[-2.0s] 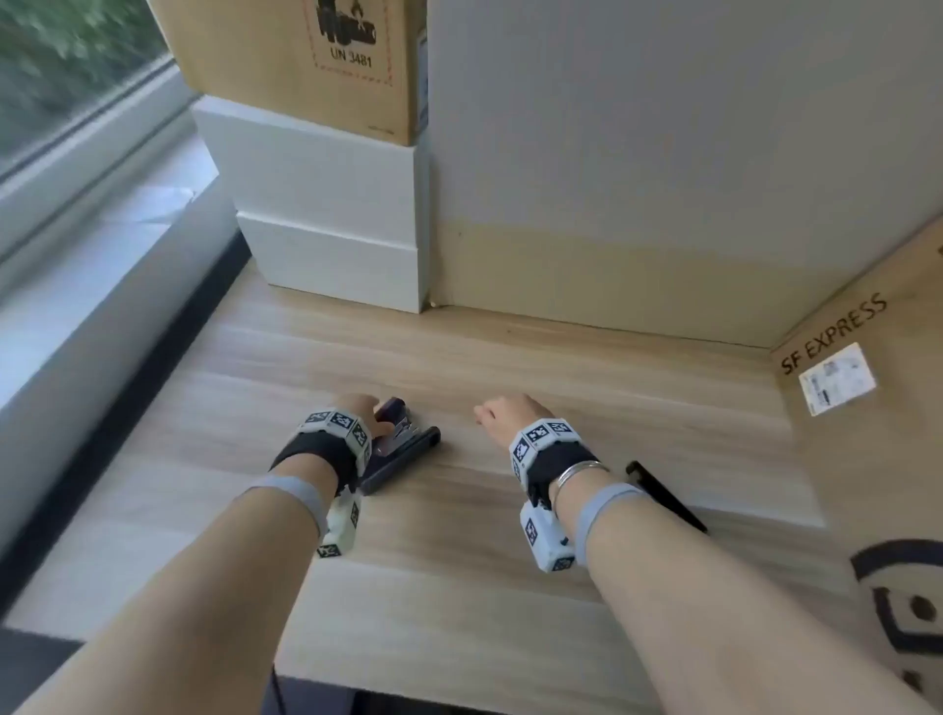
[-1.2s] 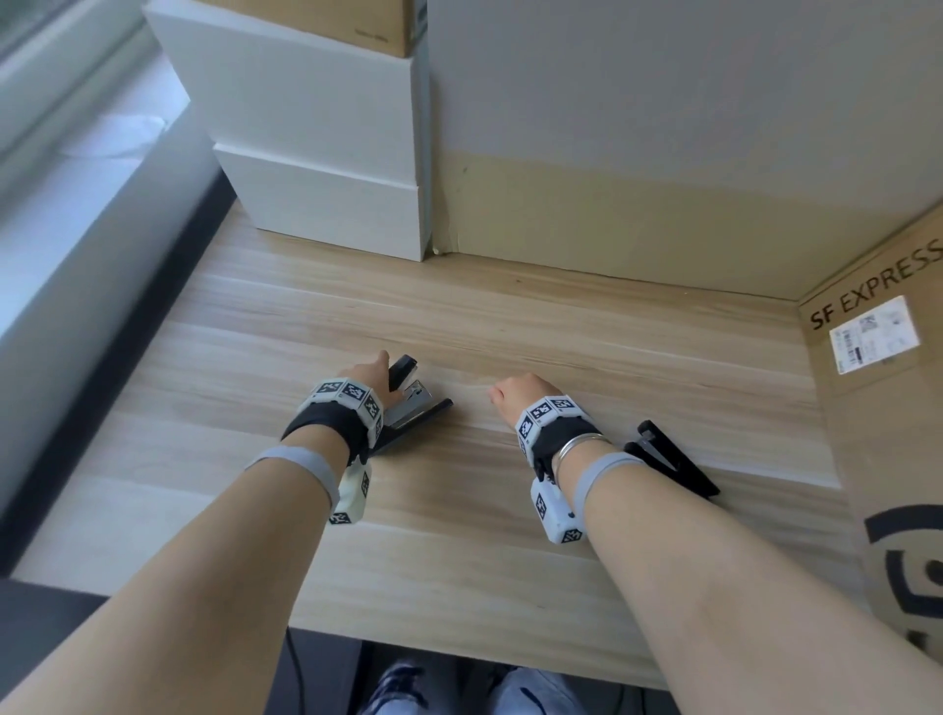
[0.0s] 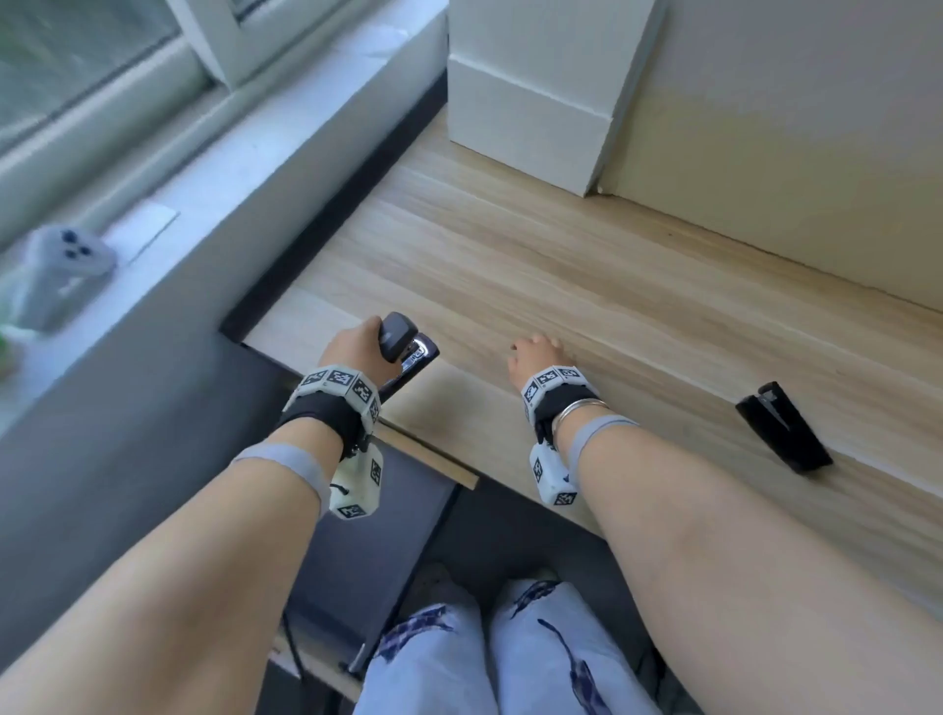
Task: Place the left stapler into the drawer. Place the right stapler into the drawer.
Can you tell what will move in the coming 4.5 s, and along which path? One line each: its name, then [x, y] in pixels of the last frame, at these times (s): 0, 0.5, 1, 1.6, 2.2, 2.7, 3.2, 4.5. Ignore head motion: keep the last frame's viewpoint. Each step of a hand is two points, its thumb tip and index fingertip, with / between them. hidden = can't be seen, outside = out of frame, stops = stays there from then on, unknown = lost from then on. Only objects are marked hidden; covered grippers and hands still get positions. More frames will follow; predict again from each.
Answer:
large black and silver stapler: [401, 354] [295, 448] [318, 476] [328, 473] [327, 482] stops
slim black stapler: [784, 429] [784, 429] [784, 429] [784, 429] [784, 429] [784, 429] [798, 432] [535, 373]
left hand: [392, 360]/[379, 345] [288, 462]/[263, 457] [315, 482]/[299, 475] [324, 486]/[310, 475] [307, 441]/[298, 436] [376, 343]/[376, 345] [558, 343]/[557, 347] [432, 360]/[437, 360]
right hand: [520, 353]/[516, 345] [434, 375]/[439, 339] [431, 380]/[438, 340] [429, 380]/[438, 341] [431, 382]/[438, 342] [510, 384]/[513, 356] [755, 422]/[756, 396] [527, 393]/[550, 371]

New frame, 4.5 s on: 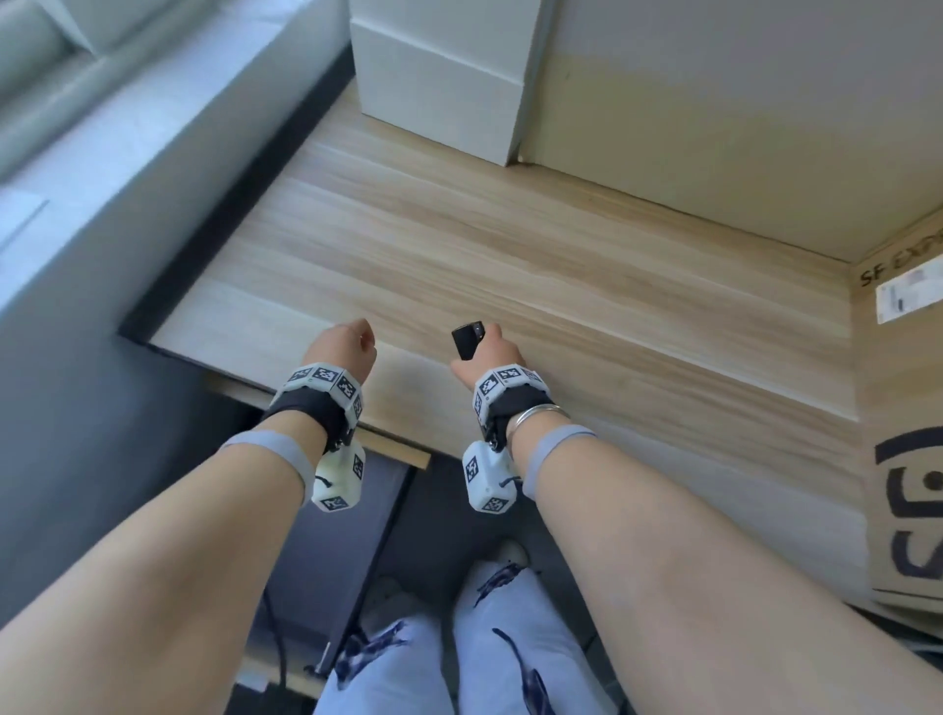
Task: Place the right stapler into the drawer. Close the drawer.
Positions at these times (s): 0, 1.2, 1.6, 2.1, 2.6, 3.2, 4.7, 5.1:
slim black stapler: [470, 343] [325, 511] [324, 512] [321, 513] [321, 513] [321, 513] hidden hidden
gray drawer with wooden front: [327, 560] [327, 560] [327, 560] [327, 560] [327, 560] [298, 547] [324, 446] [312, 433]
left hand: [361, 341]/[368, 341] [232, 498]/[239, 497] [229, 511]/[239, 507] [217, 518]/[229, 514] [180, 550]/[193, 548] [183, 703]/[190, 694] [319, 422]/[300, 437] [324, 427]/[305, 434]
right hand: [462, 363]/[484, 340] [309, 503]/[340, 495] [314, 503]/[345, 496] [329, 487]/[347, 480] [328, 411]/[316, 421] [406, 366]/[402, 325] stops

